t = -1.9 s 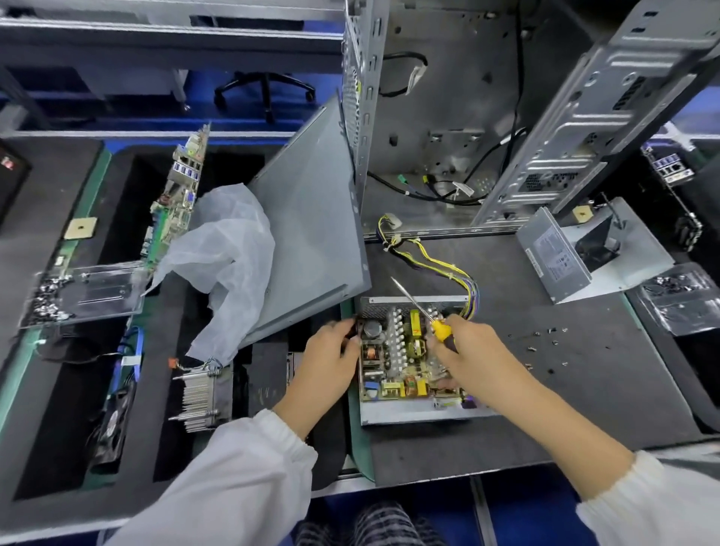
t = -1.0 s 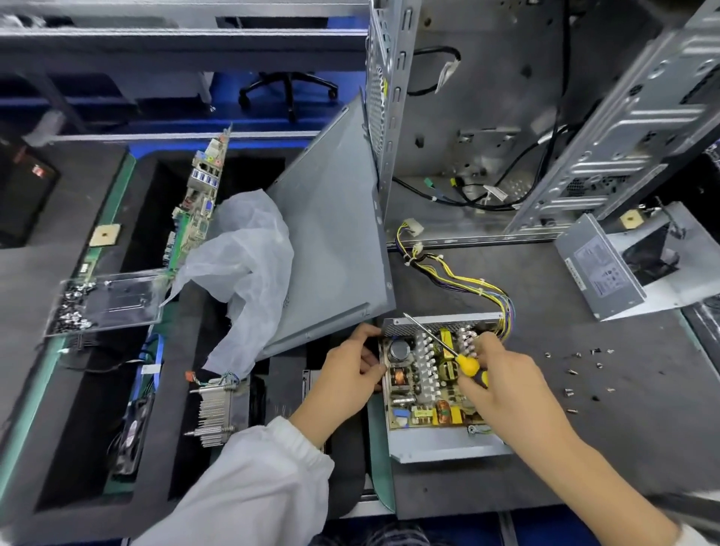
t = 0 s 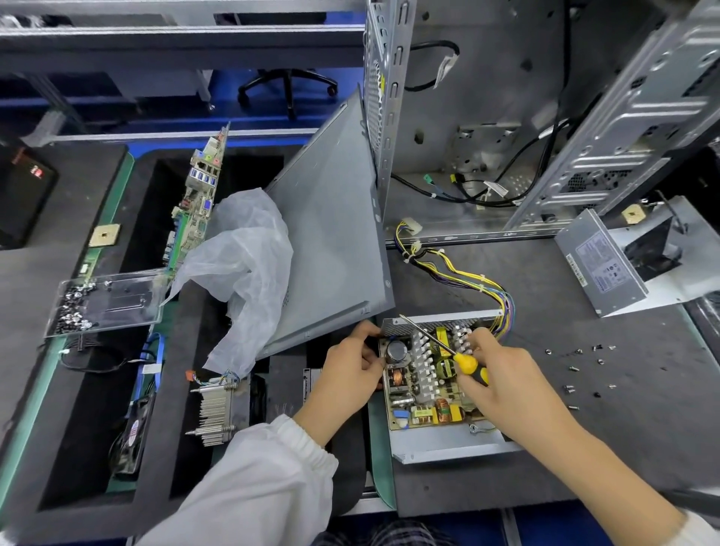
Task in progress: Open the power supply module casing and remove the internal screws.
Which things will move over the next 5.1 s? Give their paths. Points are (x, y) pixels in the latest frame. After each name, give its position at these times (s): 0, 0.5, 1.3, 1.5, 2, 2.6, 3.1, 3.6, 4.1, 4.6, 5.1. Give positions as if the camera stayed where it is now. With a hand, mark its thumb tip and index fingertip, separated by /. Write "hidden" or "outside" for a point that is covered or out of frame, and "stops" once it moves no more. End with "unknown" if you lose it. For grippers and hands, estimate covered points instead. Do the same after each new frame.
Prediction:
yellow and black screwdriver: (461, 360) (460, 358) (462, 359) (462, 359) (462, 361) (546, 338) (571, 370) (477, 346) (459, 358) (477, 352) (478, 346)
small metal screw: hidden hidden hidden hidden hidden hidden hidden hidden (430, 366) (391, 352) (391, 342)
left hand: (378, 354)/(382, 330) (377, 351)/(383, 328) (377, 352)/(382, 329) (376, 351)/(382, 328) (377, 353)/(383, 329) (378, 350)/(380, 329) (377, 337)/(373, 355) (448, 350)/(465, 364) (428, 368)/(445, 358) (384, 348)/(394, 337) (384, 347)/(394, 337)
right hand: (454, 366)/(466, 348) (454, 366)/(471, 353) (453, 367)/(468, 351) (454, 367)/(467, 349) (453, 368)/(467, 352) (516, 341)/(530, 350) (549, 379)/(558, 384) (445, 361)/(449, 367) (433, 374)/(438, 373) (479, 369)/(480, 351) (482, 361)/(477, 343)

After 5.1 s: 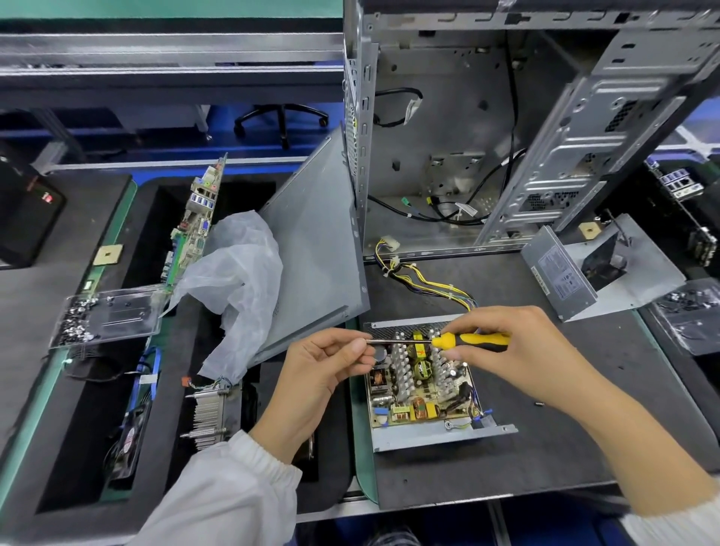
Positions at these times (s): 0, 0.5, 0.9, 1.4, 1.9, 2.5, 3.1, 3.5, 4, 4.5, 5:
yellow and black screwdriver: (442, 341) (443, 344) (446, 333) (426, 314) (386, 321) (383, 323) (378, 323) (377, 327) (373, 328) (362, 337) (367, 332)
left hand: (361, 345)/(371, 336) (369, 351)/(374, 343) (369, 351)/(379, 341) (346, 362)/(347, 338) (359, 346)/(357, 338) (362, 344)/(361, 341) (358, 346)/(362, 340) (360, 344)/(363, 336) (367, 348)/(363, 341) (366, 343)/(365, 338) (339, 349)/(346, 338)
right hand: (445, 354)/(441, 339) (450, 348)/(435, 338) (458, 329)/(459, 328) (430, 321)/(433, 310) (372, 325)/(371, 314) (366, 326)/(367, 314) (375, 320)/(374, 307) (372, 321)/(377, 295) (358, 329)/(370, 294) (397, 330)/(353, 318) (395, 344)/(400, 324)

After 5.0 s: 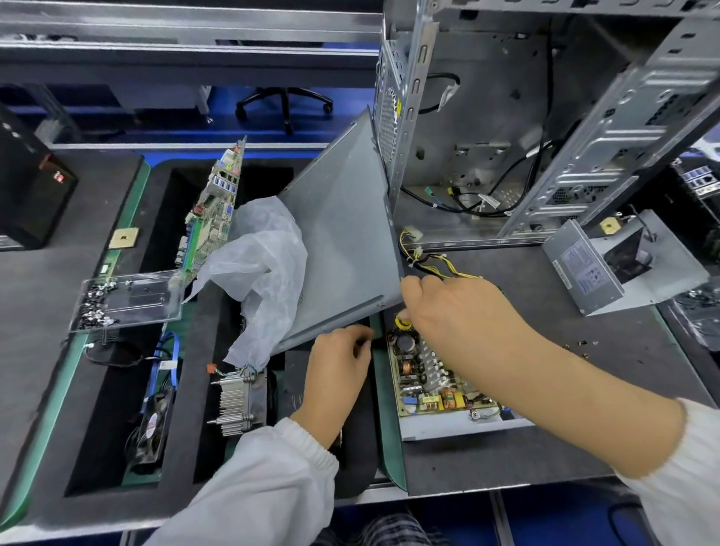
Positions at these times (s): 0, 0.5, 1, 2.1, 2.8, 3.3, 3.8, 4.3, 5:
yellow and black screwdriver: (403, 322) (416, 321) (453, 311) (419, 318) (405, 329) (400, 328) (402, 325) (412, 316) (407, 319)
left hand: (365, 338)/(372, 328) (375, 343)/(386, 329) (384, 342)/(391, 332) (391, 336)/(390, 329) (388, 337)/(392, 331) (383, 340)/(385, 351) (392, 334)/(396, 327) (393, 332)/(398, 320) (390, 340)/(394, 328)
right hand: (430, 335)/(439, 315) (415, 317)/(419, 295) (457, 306)/(455, 291) (418, 313)/(417, 302) (429, 321)/(408, 306) (376, 337)/(417, 311) (400, 330)/(391, 308) (391, 308)/(434, 291) (400, 317)/(447, 305)

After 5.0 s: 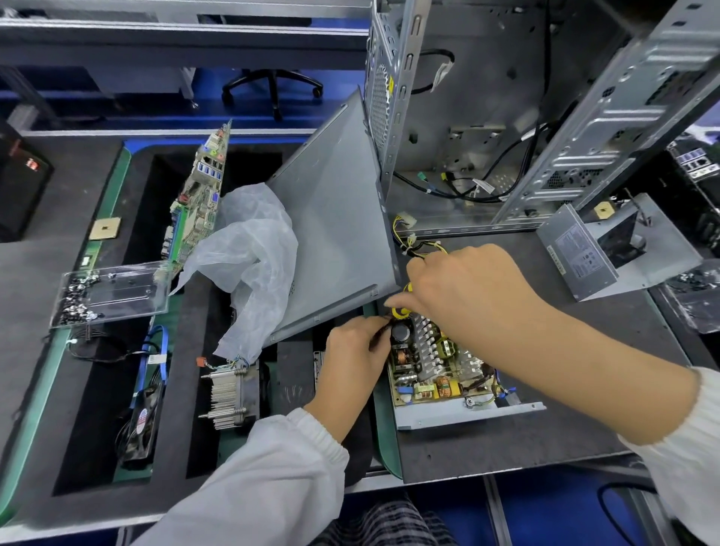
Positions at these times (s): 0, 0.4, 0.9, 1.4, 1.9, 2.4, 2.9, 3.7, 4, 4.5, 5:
yellow and black screwdriver: (402, 308) (404, 306) (404, 310) (410, 299) (427, 305) (445, 312) (671, 332) (604, 357) (548, 368) (511, 383) (494, 388)
small metal screw: hidden hidden hidden hidden hidden hidden hidden (521, 303) (466, 322) (437, 347) (421, 352)
left hand: (385, 330)/(389, 318) (405, 315)/(397, 309) (403, 318)/(394, 310) (397, 320)/(394, 323) (402, 325)/(392, 338) (429, 318)/(429, 318) (580, 367)/(576, 351) (522, 307)/(531, 304) (469, 322)/(472, 316) (437, 346)/(435, 339) (419, 352)/(422, 344)
right hand: (395, 306)/(442, 293) (370, 276)/(439, 283) (393, 296)/(440, 284) (417, 339)/(444, 315) (408, 307)/(394, 297) (473, 313)/(458, 307) (663, 339)/(690, 356) (600, 371)/(608, 384) (545, 379)/(552, 386) (506, 394)/(523, 404) (494, 384)/(506, 423)

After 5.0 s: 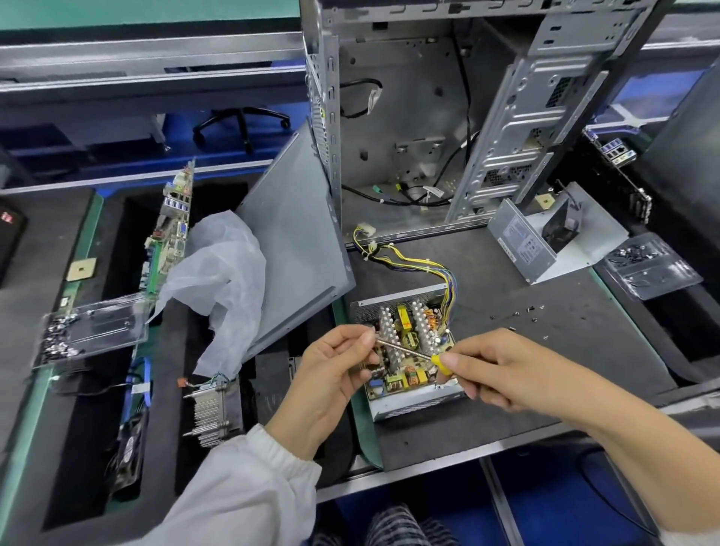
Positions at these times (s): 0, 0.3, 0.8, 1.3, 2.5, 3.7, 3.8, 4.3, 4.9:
yellow and black screwdriver: (439, 361) (434, 353) (393, 382) (389, 382) (376, 384) (393, 362) stops
small metal screw: (376, 340) (363, 335) hidden hidden hidden (368, 380) stops
left hand: (374, 340)/(376, 333) (376, 354)/(377, 328) (362, 401)/(358, 392) (368, 392)/(364, 391) (357, 390)/(364, 388) (370, 388)/(364, 380) stops
right hand: (438, 357)/(453, 391) (434, 349)/(464, 382) (389, 377)/(390, 368) (397, 375)/(382, 366) (384, 369)/(377, 363) (381, 354)/(393, 349) (383, 354)/(392, 348) (381, 355)/(392, 349) (377, 348)/(396, 350)

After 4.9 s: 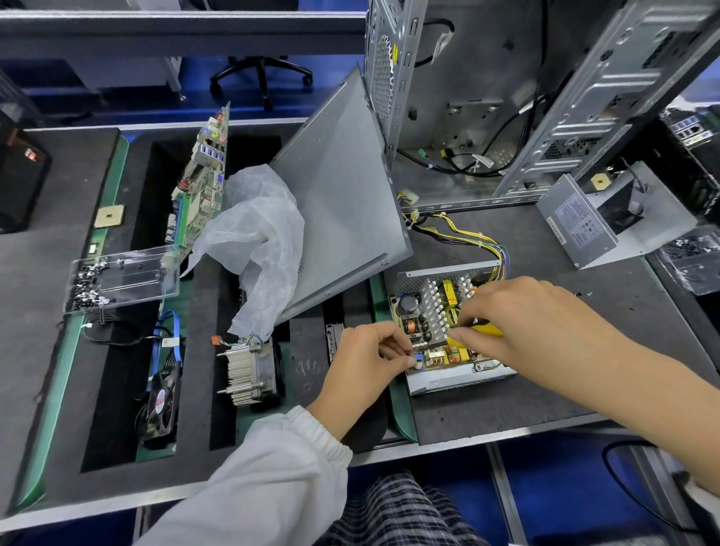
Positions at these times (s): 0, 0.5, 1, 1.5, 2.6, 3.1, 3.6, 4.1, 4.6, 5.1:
yellow and black screwdriver: (454, 339) (454, 342) (454, 344) (454, 352) (445, 352) (442, 353) (426, 354) (424, 349) (422, 345) (419, 333)
left hand: (415, 362)/(414, 353) (414, 368)/(403, 354) (414, 359)/(406, 358) (413, 349)/(404, 352) (410, 364)/(405, 357) (406, 360)/(408, 359) (398, 363)/(405, 360) (423, 359)/(424, 351) (423, 352)/(422, 341) (416, 350)/(423, 339)
right hand: (440, 323)/(455, 326) (437, 329)/(449, 326) (437, 329)/(452, 326) (441, 354)/(443, 323) (438, 347)/(440, 328) (440, 338)/(432, 327) (438, 340)/(430, 334) (434, 338)/(404, 321) (413, 325)/(404, 312) (421, 313)/(408, 297)

